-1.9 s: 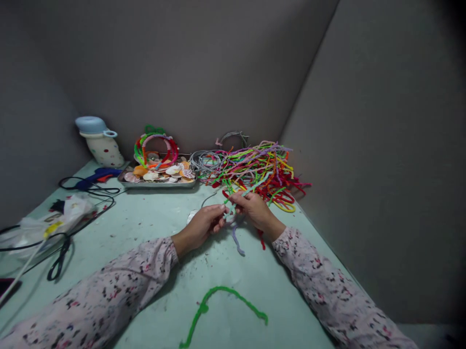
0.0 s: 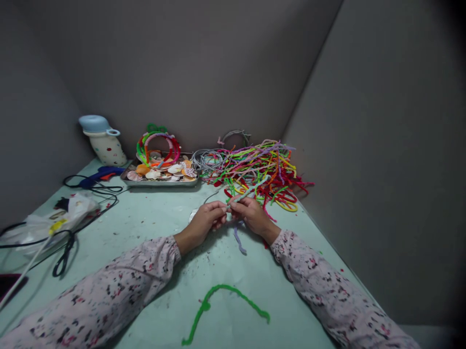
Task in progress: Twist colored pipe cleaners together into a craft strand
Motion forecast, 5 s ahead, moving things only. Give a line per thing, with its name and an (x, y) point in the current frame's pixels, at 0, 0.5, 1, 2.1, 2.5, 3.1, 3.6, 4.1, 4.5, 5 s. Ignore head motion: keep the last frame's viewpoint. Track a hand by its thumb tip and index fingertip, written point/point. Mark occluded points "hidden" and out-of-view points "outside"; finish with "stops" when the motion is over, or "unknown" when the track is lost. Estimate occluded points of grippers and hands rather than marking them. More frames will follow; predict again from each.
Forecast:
left hand: (229, 211)/(228, 214) (225, 217)/(223, 213) (222, 213)/(223, 214) (228, 205)/(225, 201) (225, 204)/(227, 202) (224, 202)/(224, 206) (225, 203)/(222, 211) (224, 205)/(220, 215) stops

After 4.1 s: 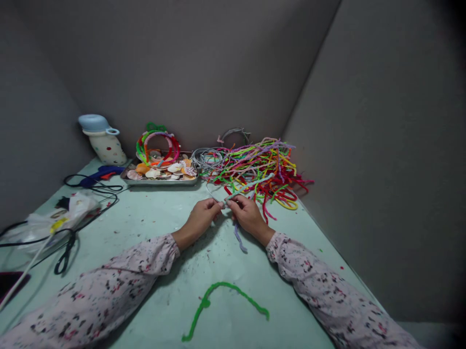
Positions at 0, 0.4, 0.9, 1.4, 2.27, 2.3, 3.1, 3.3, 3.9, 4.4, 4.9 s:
mint pipe cleaner: (246, 196) (245, 188) (246, 190) (252, 187) (252, 193) (252, 193) (244, 191) (244, 189) (246, 189) (251, 186) (253, 186)
left hand: (224, 203)/(219, 214) (223, 203)/(218, 214) (223, 204)/(218, 214) (223, 208)/(224, 210) (217, 202)/(222, 196) (218, 202)/(223, 196) (224, 208)/(224, 207) stops

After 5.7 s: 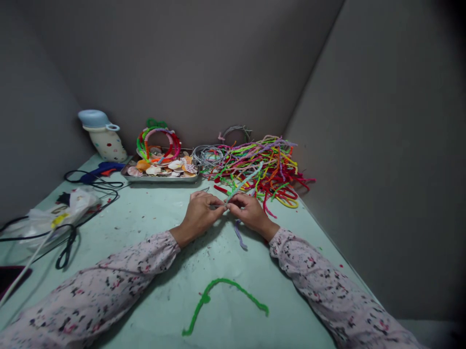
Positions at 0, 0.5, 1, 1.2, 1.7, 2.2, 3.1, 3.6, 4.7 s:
mint pipe cleaner: (247, 179) (255, 182) (252, 177) (253, 176) (245, 172) (249, 165) (241, 171) stops

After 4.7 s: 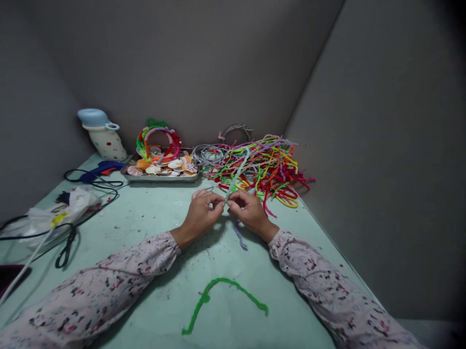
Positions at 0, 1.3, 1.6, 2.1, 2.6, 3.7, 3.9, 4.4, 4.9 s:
mint pipe cleaner: (240, 171) (231, 169) (227, 170) (233, 169) (187, 141) (208, 273) (196, 275) (222, 273) (222, 275)

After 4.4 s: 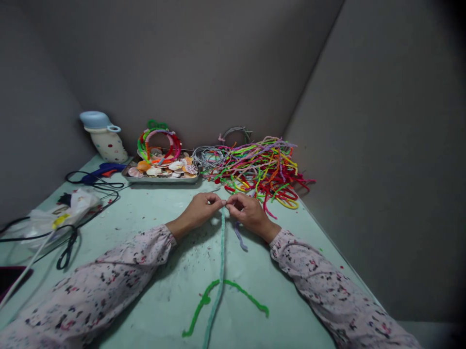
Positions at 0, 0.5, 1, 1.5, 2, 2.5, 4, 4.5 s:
mint pipe cleaner: (222, 274) (222, 276) (220, 277) (219, 276) (216, 275) (215, 274) stops

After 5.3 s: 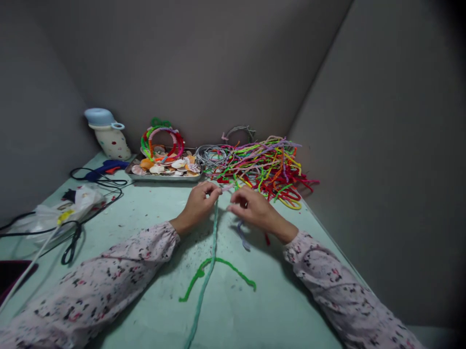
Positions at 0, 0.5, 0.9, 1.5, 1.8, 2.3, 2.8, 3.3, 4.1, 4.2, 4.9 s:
mint pipe cleaner: (211, 267) (213, 263) (218, 265) (217, 273) (216, 274) (213, 273) (210, 273) (208, 273) (204, 271) (204, 271) (199, 268)
thin metal headband with pink wrapping: (222, 187) (220, 178) (229, 189) (229, 202) stops
bent green pipe cleaner: (215, 259) (242, 206) (251, 180) (260, 184) stops
left hand: (220, 190)/(220, 196) (215, 180)/(215, 186) (224, 189)/(224, 196) (231, 203)/(230, 207) (231, 204)/(231, 207) (231, 204)/(230, 203) stops
right hand: (229, 210)/(231, 206) (244, 214)/(246, 216) (252, 183)/(249, 180) (235, 203)/(232, 200) (235, 203)/(234, 202) stops

